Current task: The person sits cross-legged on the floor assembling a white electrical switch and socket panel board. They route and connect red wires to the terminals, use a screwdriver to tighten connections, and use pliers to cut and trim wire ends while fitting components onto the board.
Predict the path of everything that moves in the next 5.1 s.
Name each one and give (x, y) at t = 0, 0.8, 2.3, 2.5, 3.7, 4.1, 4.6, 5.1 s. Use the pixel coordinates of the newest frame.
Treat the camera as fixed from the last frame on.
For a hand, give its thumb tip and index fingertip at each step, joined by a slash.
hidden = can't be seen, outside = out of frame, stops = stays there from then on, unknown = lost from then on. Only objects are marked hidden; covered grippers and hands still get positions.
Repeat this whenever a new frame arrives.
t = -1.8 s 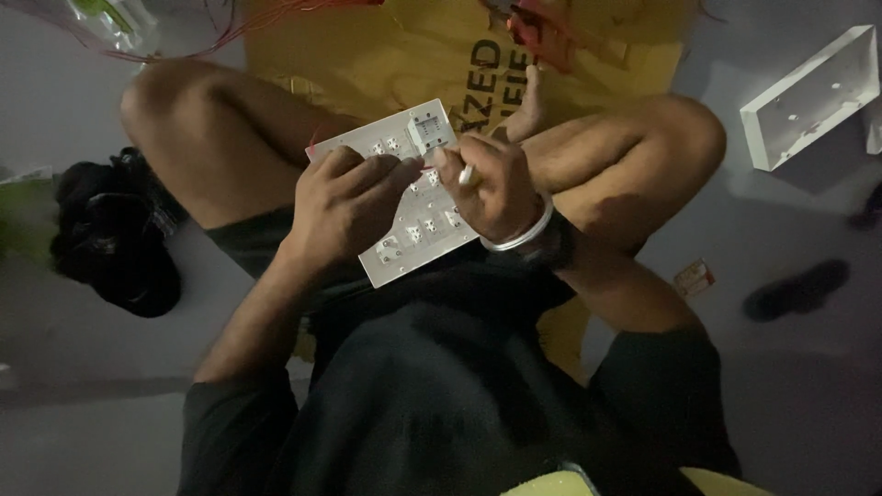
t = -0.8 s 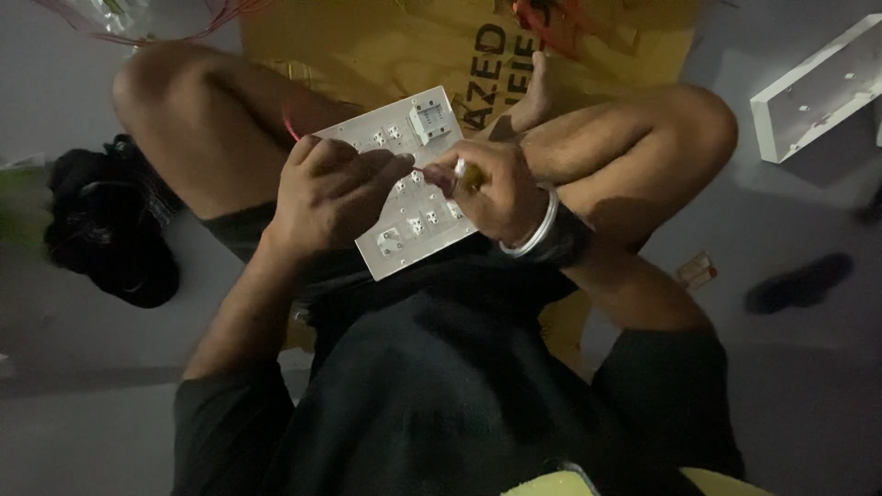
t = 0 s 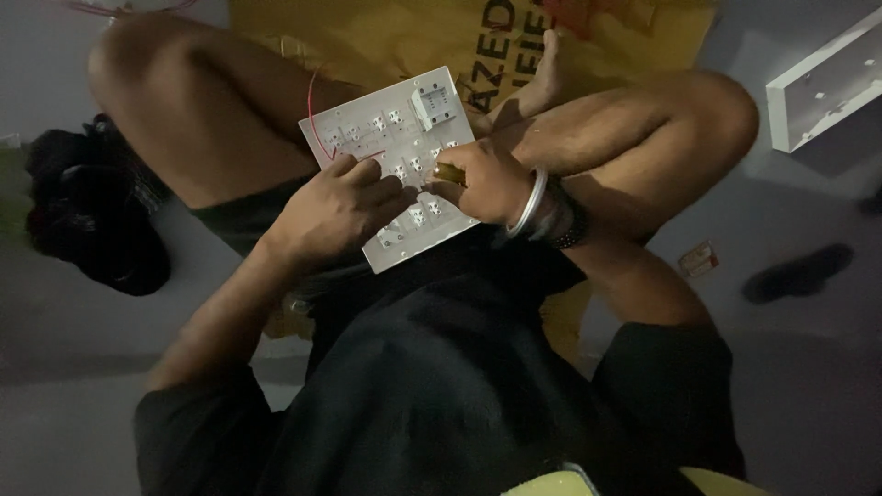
yellow tester screwdriver: (446, 175) (487, 149) (450, 159) (448, 159) (440, 159) (432, 159) (431, 156) (421, 152)
red wire piece: (313, 124) (294, 125) (304, 123) (302, 122) (368, 159) (366, 105) (355, 128) (382, 109)
left hand: (387, 217)/(412, 194) (378, 205)/(395, 181) (397, 184)/(394, 180) (400, 183)/(397, 179) (388, 178)/(383, 140) (395, 163)/(383, 112) (391, 177)/(379, 134) (417, 168)/(405, 140)
right hand: (424, 181)/(452, 185) (479, 132)/(484, 88) (438, 165)/(445, 117) (436, 168)/(441, 121) (422, 170)/(415, 138) (418, 174)/(415, 141) (415, 158)/(409, 125) (414, 157)/(416, 128)

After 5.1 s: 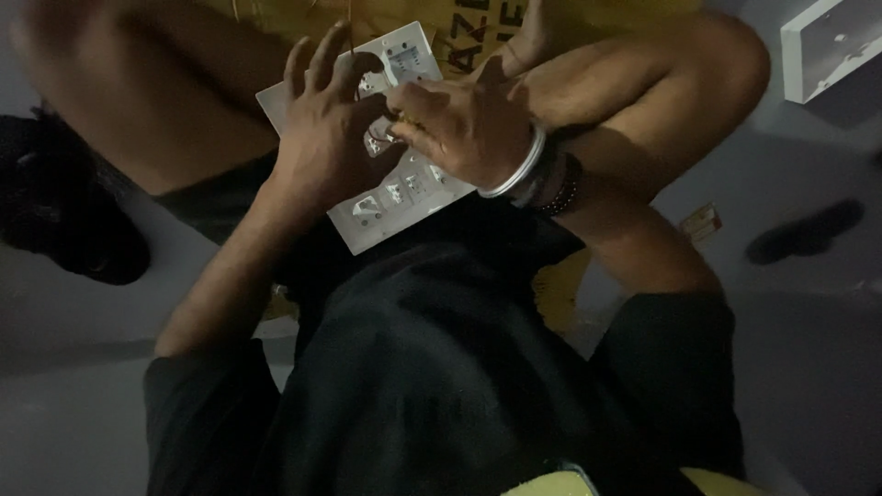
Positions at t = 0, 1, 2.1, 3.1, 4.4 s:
white switch and socket panel: (382, 139) (383, 148) (401, 146) stops
yellow tester screwdriver: (402, 124) (421, 119) outside hidden hidden
red wire piece: (353, 76) (360, 93) stops
left hand: (401, 140)/(387, 109) (302, 61)/(285, 34) outside outside outside
right hand: (395, 129)/(395, 97) (401, 129)/(388, 88) outside outside outside

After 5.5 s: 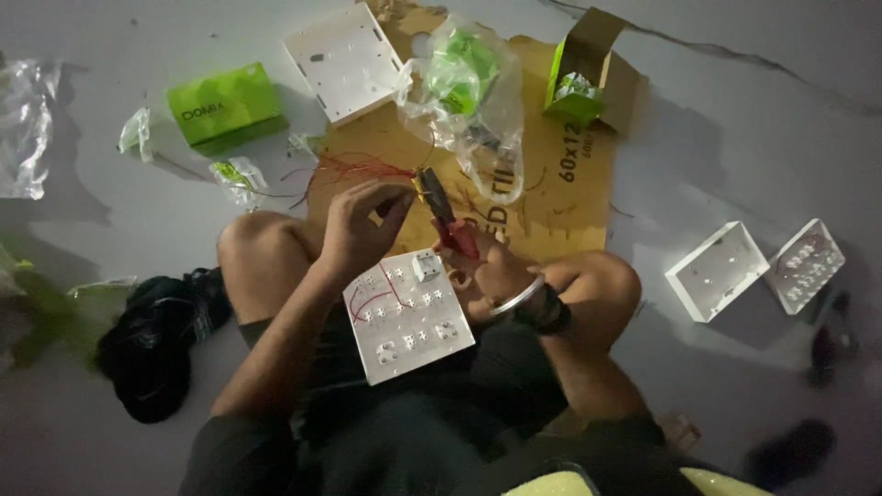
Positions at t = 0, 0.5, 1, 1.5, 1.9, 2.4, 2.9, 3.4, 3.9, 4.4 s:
yellow tester screwdriver: hidden hidden hidden hidden hidden hidden (491, 237) (454, 359) (461, 344) (468, 328)
red-handled pliers: (445, 218) (456, 234) (450, 240) (449, 246) (489, 217) (512, 216) stops
red wire piece: (310, 194) (307, 202) (312, 201) (305, 215) (320, 230) (337, 248) (335, 278) (340, 297) (313, 356) (316, 372)
left hand: (409, 200)/(411, 191) (432, 214)/(433, 206) (440, 216)/(422, 219) (443, 208)/(423, 239) (383, 207)/(382, 232) (417, 283)/(425, 273) (409, 338)/(419, 331) (413, 354)/(424, 347) (422, 359)/(429, 344) (423, 347)/(425, 340)
right hand: (446, 253)/(437, 236) (453, 257)/(458, 244) (443, 260)/(445, 250) (426, 264)/(425, 262) (474, 210)/(477, 214) (446, 216)/(444, 195) (465, 242)/(468, 242) (438, 354)/(438, 344) (440, 339)/(450, 351) (445, 321)/(449, 327)

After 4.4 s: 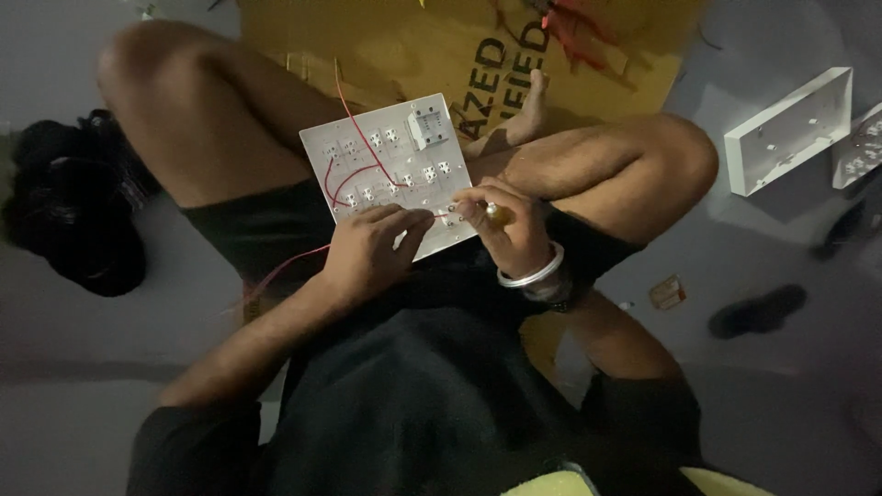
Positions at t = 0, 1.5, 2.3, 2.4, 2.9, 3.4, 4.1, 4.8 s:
white switch and socket panel: (394, 182) (391, 198) stops
yellow tester screwdriver: (488, 212) (471, 186) (459, 190) (460, 190) (461, 188) (465, 180) (458, 181) (454, 182)
left hand: (425, 229)/(428, 219) (406, 221)/(405, 210) stops
right hand: (458, 204)/(460, 205) (468, 193)/(480, 166) (454, 200)/(462, 169) (453, 200)/(460, 169) (453, 196)/(460, 165) (453, 180)/(470, 154) (445, 181)/(460, 164) (447, 187)/(452, 162)

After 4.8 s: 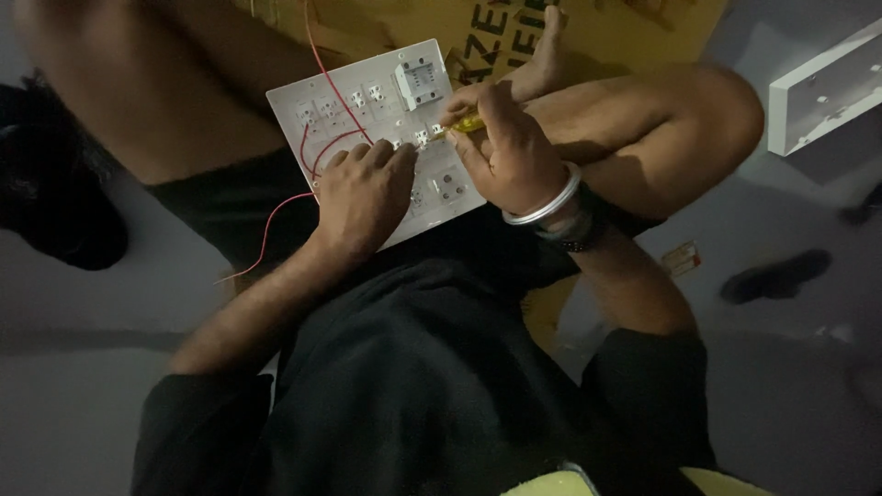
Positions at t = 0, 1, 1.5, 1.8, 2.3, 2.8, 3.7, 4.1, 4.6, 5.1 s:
white switch and socket panel: (386, 147) (383, 148) (384, 148) (384, 149) (384, 147) (387, 148) (385, 147) (383, 146) (385, 144) (413, 142)
yellow tester screwdriver: (459, 127) (457, 132) (453, 134) (451, 134) (448, 134) (446, 133) (450, 131) (454, 122) (450, 123) (500, 39)
red wire piece: (276, 208) (279, 204) (279, 205) (279, 205) (277, 205) (280, 206) (278, 206) (277, 205) (282, 207) (325, 244)
left hand: (408, 166)/(405, 157) (411, 169)/(407, 157) (412, 171)/(408, 158) (412, 172)/(407, 156) (413, 172)/(408, 155) (413, 171)/(409, 158) (412, 170)/(406, 159) (412, 169)/(408, 153) (413, 171)/(408, 155) (465, 233)/(475, 215)
right hand: (450, 133)/(457, 102) (449, 141)/(452, 112) (440, 141)/(446, 110) (440, 137)/(444, 105) (436, 144)/(443, 111) (440, 145)/(441, 113) (429, 143)/(439, 107) (437, 132)/(443, 103) (435, 122)/(440, 91) (467, 146)/(443, 118)

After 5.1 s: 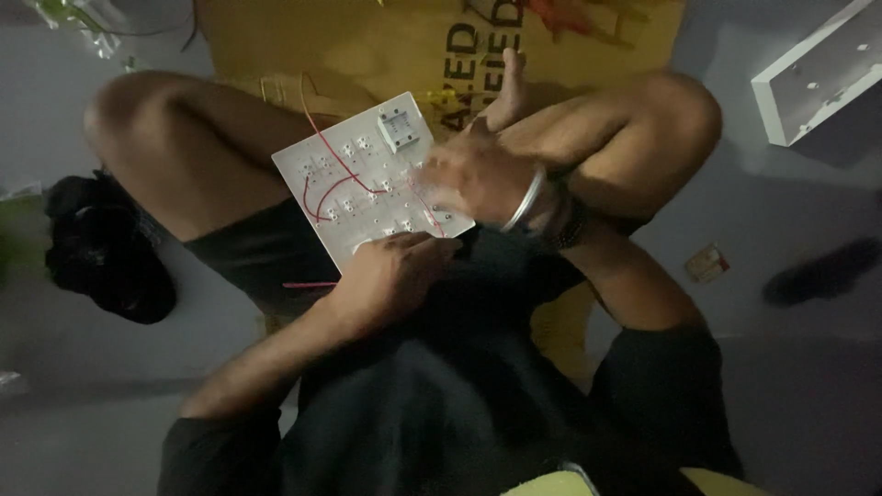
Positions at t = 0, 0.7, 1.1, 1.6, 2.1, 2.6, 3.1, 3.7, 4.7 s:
red-handled pliers: (554, 11) (554, 11) (554, 11) (554, 11) (554, 11) (554, 11) outside outside (475, 195)
red wire piece: (314, 285) (484, 228) (513, 106) (485, 114) (439, 150) (445, 154) (470, 103) (474, 100) (474, 112)
left hand: (436, 262)/(445, 245) (426, 194)/(423, 182) (426, 197)/(423, 193) (432, 186)/(423, 190) (411, 163)/(420, 149) (432, 171)/(431, 169) (440, 171)/(433, 166) (441, 163)/(436, 158) (442, 167)/(444, 160)
right hand: (435, 187)/(409, 166) (478, 180)/(473, 174) (579, 86)/(562, 87) (442, 170)/(448, 165) (438, 165)/(449, 160) (440, 175)/(444, 159) (537, 5)/outside outside (496, 223)/(495, 206)

